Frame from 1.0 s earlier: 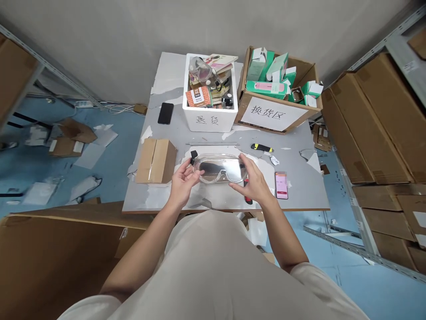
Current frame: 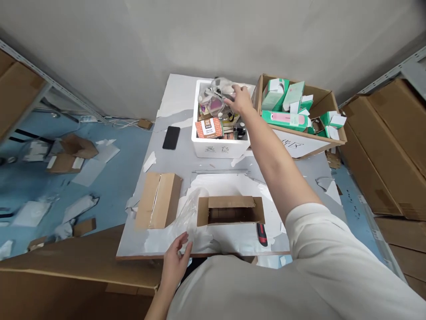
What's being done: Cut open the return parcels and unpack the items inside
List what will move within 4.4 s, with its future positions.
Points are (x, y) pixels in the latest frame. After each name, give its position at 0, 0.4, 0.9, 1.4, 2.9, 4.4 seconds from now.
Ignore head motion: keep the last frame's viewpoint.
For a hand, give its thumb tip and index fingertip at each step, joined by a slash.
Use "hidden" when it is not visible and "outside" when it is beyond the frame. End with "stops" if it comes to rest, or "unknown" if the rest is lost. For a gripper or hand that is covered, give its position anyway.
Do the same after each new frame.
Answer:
open empty cardboard box: (230, 211) (230, 211) (229, 206) (231, 210) (298, 256) hidden
clear plastic bag: (186, 216) (188, 210) (187, 210) (192, 211) (258, 208) hidden
left hand: (191, 241)/(188, 233) (201, 235)/(195, 219) (213, 224)/(210, 220) (213, 234)/(206, 219) (270, 262)/(266, 241) (153, 226)/(129, 228)
right hand: (225, 90)/(236, 87) (246, 117)/(253, 91) (245, 224)/(246, 217) (247, 222)/(248, 212) (315, 299)/(310, 287) (205, 202)/(193, 181)

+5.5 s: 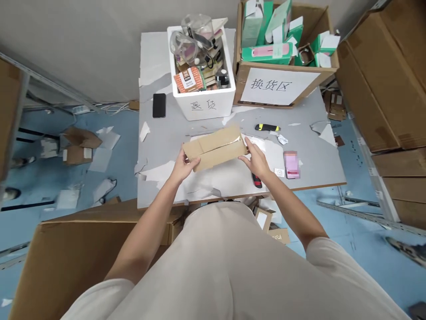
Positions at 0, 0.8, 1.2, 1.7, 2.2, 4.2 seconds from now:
taped cardboard parcel with handwriting: (215, 148) (227, 168) (226, 168) (225, 169) (225, 168) (223, 166)
left hand: (199, 159)/(186, 142) (214, 184)/(211, 174) (207, 172)/(208, 176) (206, 182)/(206, 175) (205, 179)/(205, 177) (207, 184)/(205, 178)
right hand: (239, 157)/(243, 138) (244, 179)/(246, 169) (245, 168)/(246, 173) (247, 175)/(244, 170) (245, 175)/(244, 174) (243, 181)/(241, 167)

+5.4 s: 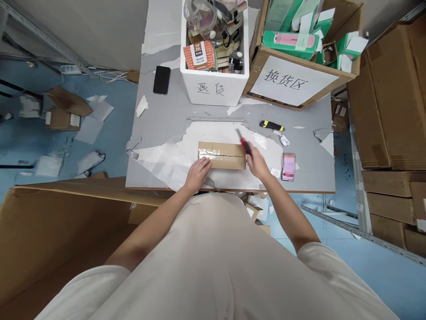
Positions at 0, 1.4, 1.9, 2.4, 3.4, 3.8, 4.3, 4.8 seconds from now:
red and black utility knife: hidden (264, 160) (261, 163) (258, 161) (260, 182) (253, 166) (240, 126) (250, 165)
left hand: (207, 170)/(212, 163) (206, 169)/(213, 164) (218, 172)/(213, 144) (216, 171)/(213, 142) (215, 170)/(213, 142) (205, 144)/(202, 138) (213, 174)/(209, 173) (211, 142)/(206, 133)

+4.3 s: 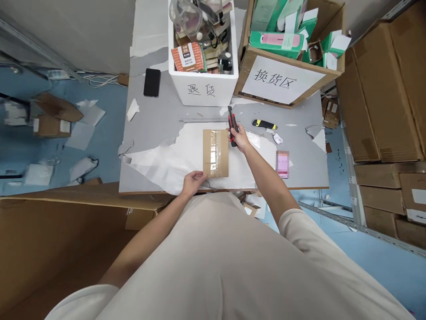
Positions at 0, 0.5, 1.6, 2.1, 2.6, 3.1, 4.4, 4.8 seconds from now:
red and black utility knife: (232, 126) (243, 164) (244, 161) (244, 166) (246, 171) (248, 183) (242, 156) (238, 165)
left hand: (207, 175)/(203, 174) (204, 143)/(199, 134) (200, 170)/(193, 142) (204, 173)/(198, 142) stops
right hand: (230, 127)/(229, 125) (243, 164)/(241, 162) (244, 166)/(246, 156) (245, 172)/(245, 159) (248, 178)/(245, 165) (250, 190)/(246, 178) (235, 164)/(240, 162) (231, 176)/(237, 172)

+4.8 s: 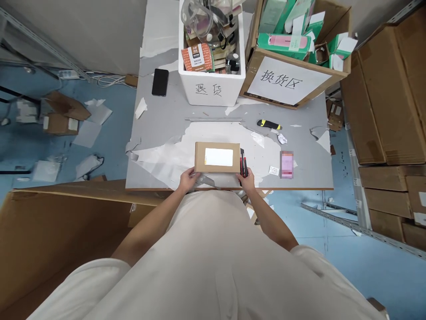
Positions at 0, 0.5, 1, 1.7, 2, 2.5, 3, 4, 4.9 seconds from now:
taped cardboard parcel with handwriting: (217, 157) (218, 156) (218, 155) (218, 154) (219, 156) (219, 155) (223, 155) (222, 156) (220, 149)
red and black utility knife: (243, 164) (246, 143) (212, 154) (211, 153) (242, 155) (266, 160) (255, 167) (258, 167) (236, 125)
left hand: (200, 173)/(198, 169) (204, 162)/(197, 155) (207, 170)/(214, 165) (207, 168)/(213, 165) (208, 169)/(213, 165) (214, 172)/(212, 153) (211, 170)/(211, 142) (211, 158)/(206, 137) (215, 173)/(210, 171)
right hand: (236, 174)/(242, 171) (241, 152)/(245, 153) (223, 159)/(211, 152) (226, 157)/(210, 153) (256, 157)/(239, 155) (267, 167)/(266, 156) (256, 174)/(254, 163) (257, 171)/(255, 169) (235, 129)/(235, 129)

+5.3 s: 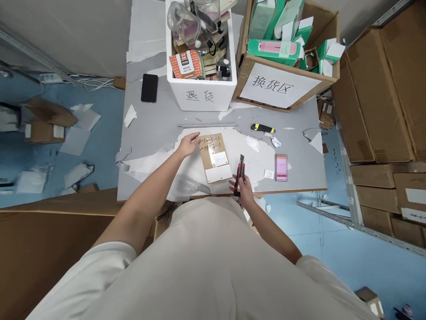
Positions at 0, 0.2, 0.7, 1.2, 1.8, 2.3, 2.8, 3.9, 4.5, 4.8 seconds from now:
taped cardboard parcel with handwriting: (215, 157) (213, 156) (206, 162) (211, 162) (211, 162) (206, 162) (206, 162) (207, 166) (207, 161) (204, 164)
red and black utility knife: (240, 174) (240, 168) (239, 150) (243, 169) (253, 178) (244, 167) (240, 180) stops
left hand: (201, 139)/(200, 134) (197, 144)/(196, 141) (194, 174)/(184, 154) (203, 179)/(196, 151) (202, 180)/(195, 151) (205, 185)/(205, 170) (205, 188)/(205, 173) (181, 175)/(187, 157) (202, 172)/(204, 158) (196, 178)/(189, 150)
right hand: (236, 176)/(235, 172) (238, 170)/(236, 167) (239, 155)/(239, 152) (244, 174)/(243, 163) (255, 181)/(254, 170) (244, 179)/(245, 168) (210, 160)/(207, 150) (221, 184)/(211, 179) (217, 170)/(214, 159) (226, 170)/(227, 147)

